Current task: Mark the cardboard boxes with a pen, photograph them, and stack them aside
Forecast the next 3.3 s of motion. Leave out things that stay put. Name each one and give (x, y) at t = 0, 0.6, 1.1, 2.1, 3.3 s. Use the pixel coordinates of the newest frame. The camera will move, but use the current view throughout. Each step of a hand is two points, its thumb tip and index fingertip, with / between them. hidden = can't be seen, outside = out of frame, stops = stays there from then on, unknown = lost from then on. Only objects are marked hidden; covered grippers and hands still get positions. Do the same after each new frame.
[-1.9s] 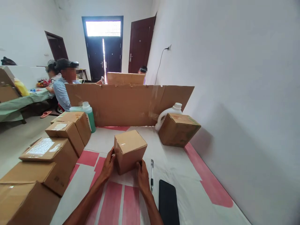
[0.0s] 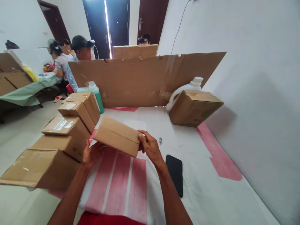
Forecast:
small brown cardboard box with a torn corner: (117, 137) (125, 141) (139, 144) (130, 164) (132, 157)
clear pen with black grip: (160, 144) (160, 144) (160, 144) (160, 144) (178, 140)
right hand: (139, 134)/(136, 130) (142, 146)/(142, 151) (150, 150)/(157, 136) (127, 147)/(140, 132) (166, 135)/(164, 138)

